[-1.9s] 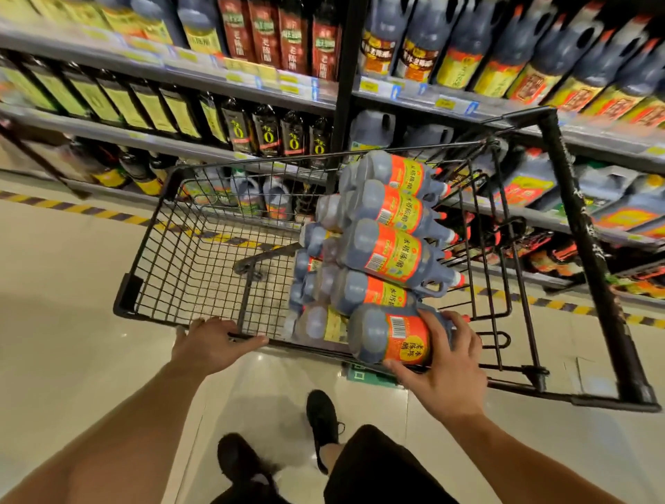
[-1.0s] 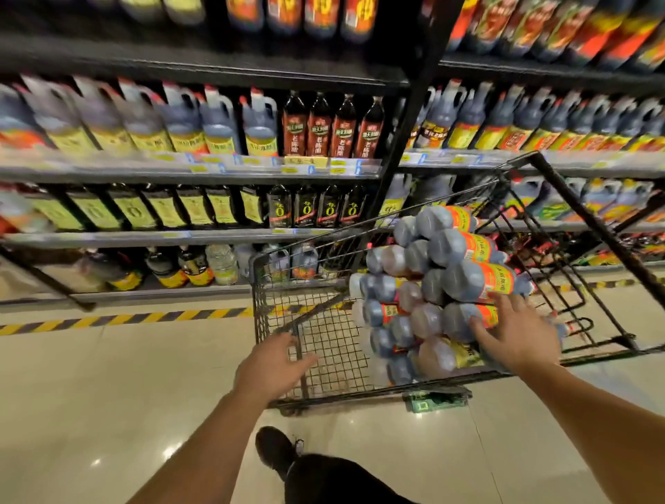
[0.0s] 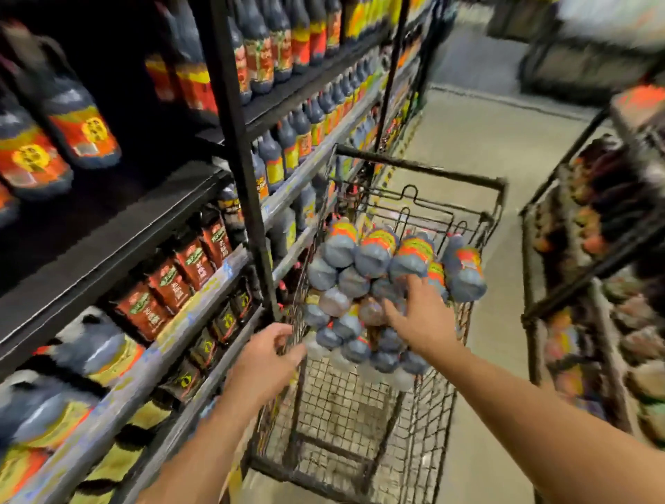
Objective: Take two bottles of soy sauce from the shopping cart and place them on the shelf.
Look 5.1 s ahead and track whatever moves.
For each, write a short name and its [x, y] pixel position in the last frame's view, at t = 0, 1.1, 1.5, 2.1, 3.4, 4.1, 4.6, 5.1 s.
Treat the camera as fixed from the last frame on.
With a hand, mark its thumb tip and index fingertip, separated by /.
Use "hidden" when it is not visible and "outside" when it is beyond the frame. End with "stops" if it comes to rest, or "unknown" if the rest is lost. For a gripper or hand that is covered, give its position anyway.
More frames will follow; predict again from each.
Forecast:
dark soy sauce jug with orange label: [341, 241] [341, 241] [341, 243] [343, 240] [75, 178] [35, 164] [41, 155] [46, 150]
dark soy sauce jug with orange label: [464, 270] [466, 269] [464, 272] [471, 266] [196, 165] [115, 131] [119, 122] [108, 110]
left hand: [305, 341]/[296, 330] [354, 248]/[340, 239] [360, 236]/[333, 232] [360, 237]/[339, 230] [117, 190]/[66, 146] [62, 158]/outside [82, 158]/outside [93, 157]/outside
right hand: [384, 297]/[400, 281] [456, 263]/[480, 257] [441, 261]/[473, 254] [453, 260]/[485, 246] [166, 174]/[218, 118] [82, 142]/[126, 101] [89, 133]/[133, 99] [84, 128]/[130, 96]

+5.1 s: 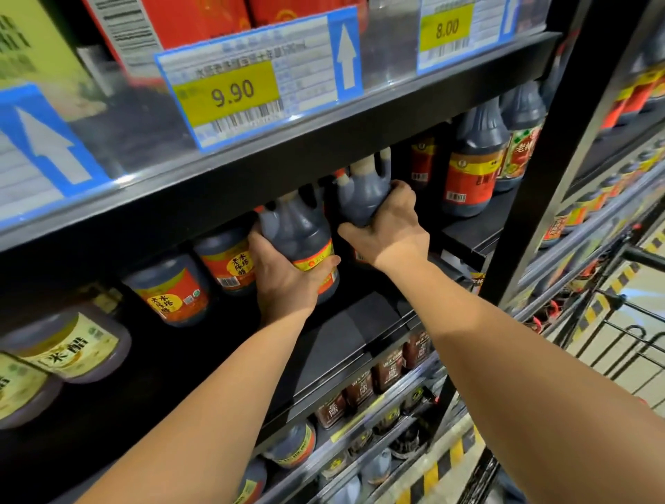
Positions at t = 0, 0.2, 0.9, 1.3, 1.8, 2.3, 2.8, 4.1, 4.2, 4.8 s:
dark soy sauce jug with orange label: outside outside outside outside outside outside outside [444, 336] [398, 323] [332, 289]
dark soy sauce jug with orange label: outside outside outside outside outside outside outside [645, 377] [584, 358] [428, 267]
left hand: [337, 257]/[266, 223] [338, 262]/[264, 221] [392, 330]/[333, 278] [606, 411]/[547, 340] outside outside/[653, 418] outside [482, 383]/[429, 289] [438, 367]/[384, 282] [364, 314]/[295, 252]
right hand: [338, 225]/[388, 188] [338, 226]/[388, 186] [454, 294]/[491, 250] outside outside outside outside [573, 414]/outside [517, 393]/[640, 307] [399, 296]/[452, 238]

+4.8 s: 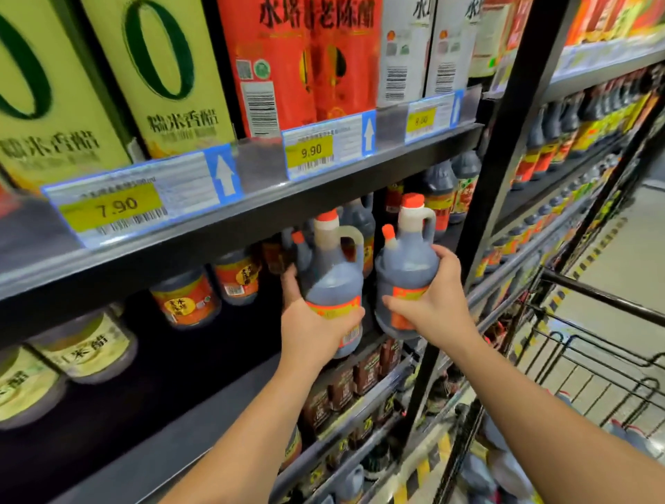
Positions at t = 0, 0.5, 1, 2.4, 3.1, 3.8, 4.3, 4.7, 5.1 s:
dark soy sauce jug with orange label: [332, 291] [341, 282] [344, 277] stops
dark soy sauce jug with orange label: [406, 272] [396, 262] stops
dark soy sauce jug with orange label: outside outside outside outside outside [646, 478] outside [643, 429] [448, 390]
dark soy sauce jug with orange label: outside outside outside outside outside outside outside outside [607, 418]
left hand: [359, 309]/[303, 261] [371, 303]/[307, 261] [377, 301]/[315, 269] [569, 451]/[526, 400] [659, 493]/[624, 448] [664, 500]/[589, 429] outside/[634, 418] outside/[595, 373] [483, 421]/[427, 327]
right hand: [385, 295]/[423, 251] [382, 288]/[406, 236] [384, 284]/[399, 233] outside outside outside outside outside [538, 433]/[631, 371]

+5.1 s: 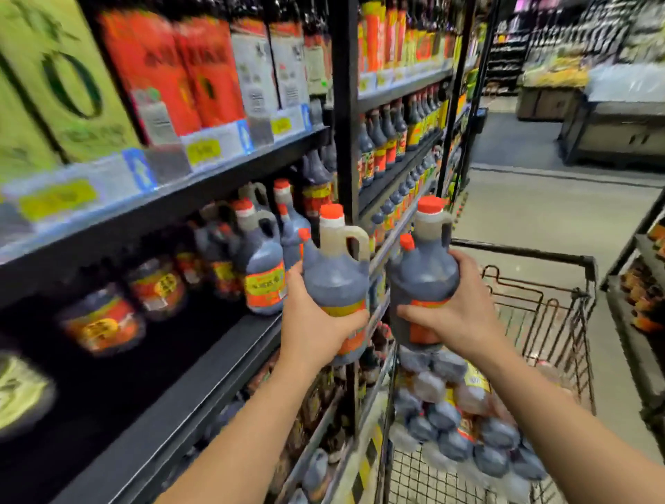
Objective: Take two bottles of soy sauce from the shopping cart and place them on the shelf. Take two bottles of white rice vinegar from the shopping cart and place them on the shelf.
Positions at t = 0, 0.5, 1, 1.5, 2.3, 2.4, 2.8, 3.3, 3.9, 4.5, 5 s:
dark soy sauce jug with orange label: [336, 291] [170, 343] [118, 355] [118, 327] [127, 313] [127, 314] [127, 321] stops
dark soy sauce jug with orange label: [424, 279] [262, 314] [199, 305] [176, 282] [175, 281] [174, 279] stops
dark soy sauce jug with orange label: [445, 342] [445, 342] [445, 342] [445, 342] [445, 342] [445, 342] [445, 342] [445, 342] [445, 342] [442, 348] [482, 344]
left hand: [367, 312]/[320, 266] [214, 351]/[154, 331] [162, 354]/[54, 342] [163, 330]/[61, 326] [169, 321]/[61, 323] [172, 325]/[63, 320] [175, 355]/[100, 342] [337, 326]/[305, 297] [425, 336]/[404, 315] [423, 342]/[414, 327] [431, 349]/[404, 319]
right hand: [401, 310]/[436, 255] [239, 344]/[267, 279] [172, 338]/[219, 275] [154, 305]/[206, 259] [160, 301]/[201, 247] [164, 299]/[203, 244] [190, 309]/[209, 271] [348, 303]/[362, 274] [458, 334]/[477, 331] [427, 335]/[459, 335] [469, 338]/[490, 333]

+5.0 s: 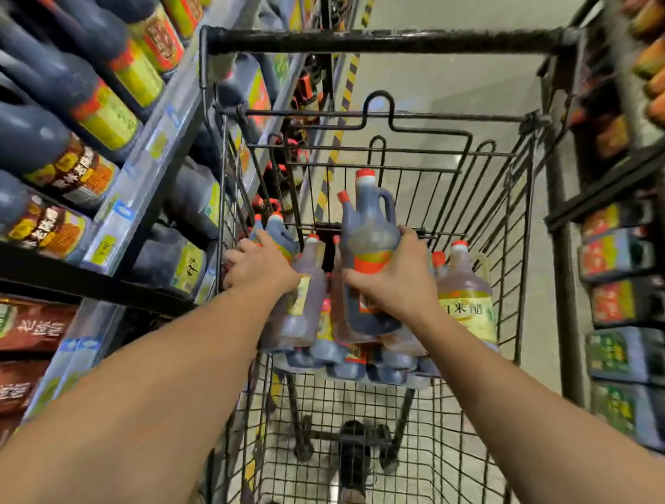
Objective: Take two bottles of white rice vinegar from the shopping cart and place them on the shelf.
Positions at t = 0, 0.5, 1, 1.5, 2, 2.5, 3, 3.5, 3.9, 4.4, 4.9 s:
dark soy sauce jug with orange label: [275, 249] [281, 250] [269, 276] hidden hidden hidden hidden hidden hidden hidden hidden
dark soy sauce jug with orange label: [370, 265] [390, 267] [411, 282] hidden hidden hidden hidden hidden hidden hidden hidden
left hand: [302, 269]/[253, 228] [301, 269]/[250, 231] [301, 296]/[236, 243] unknown
right hand: [343, 271]/[387, 236] [361, 283]/[412, 230] [371, 308]/[435, 238] outside/[87, 449] unknown

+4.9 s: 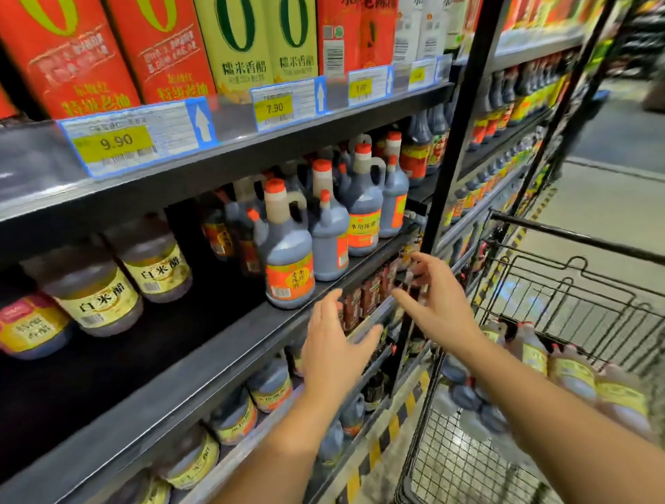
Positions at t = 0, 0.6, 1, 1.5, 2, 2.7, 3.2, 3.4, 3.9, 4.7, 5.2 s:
white rice vinegar jug with yellow label: [490, 338] [490, 338] [490, 338] [495, 342] [486, 346] [496, 353] [495, 368] [497, 368] [504, 361] [493, 365] [500, 353]
white rice vinegar jug with yellow label: [623, 400] [623, 400] [623, 400] [617, 401] [617, 406] [614, 402] [616, 402] [616, 399] [621, 379] [608, 389] [608, 372]
left hand: [378, 322]/[340, 287] [518, 344]/[484, 310] [524, 349]/[500, 329] [510, 353]/[478, 334] [504, 358]/[471, 332] [506, 369]/[485, 338] [508, 386]/[481, 350] [510, 386]/[484, 350] [516, 381]/[488, 341] [508, 385]/[477, 348] [513, 372]/[485, 334]
right hand: [393, 286]/[413, 249] [557, 348]/[576, 334] [596, 371]/[622, 366] [594, 391]/[631, 375] [596, 385]/[637, 386] [592, 395]/[636, 394] [593, 396]/[632, 385] [596, 394]/[617, 383] [604, 377]/[640, 373] [581, 391]/[625, 382] [585, 378]/[623, 362]

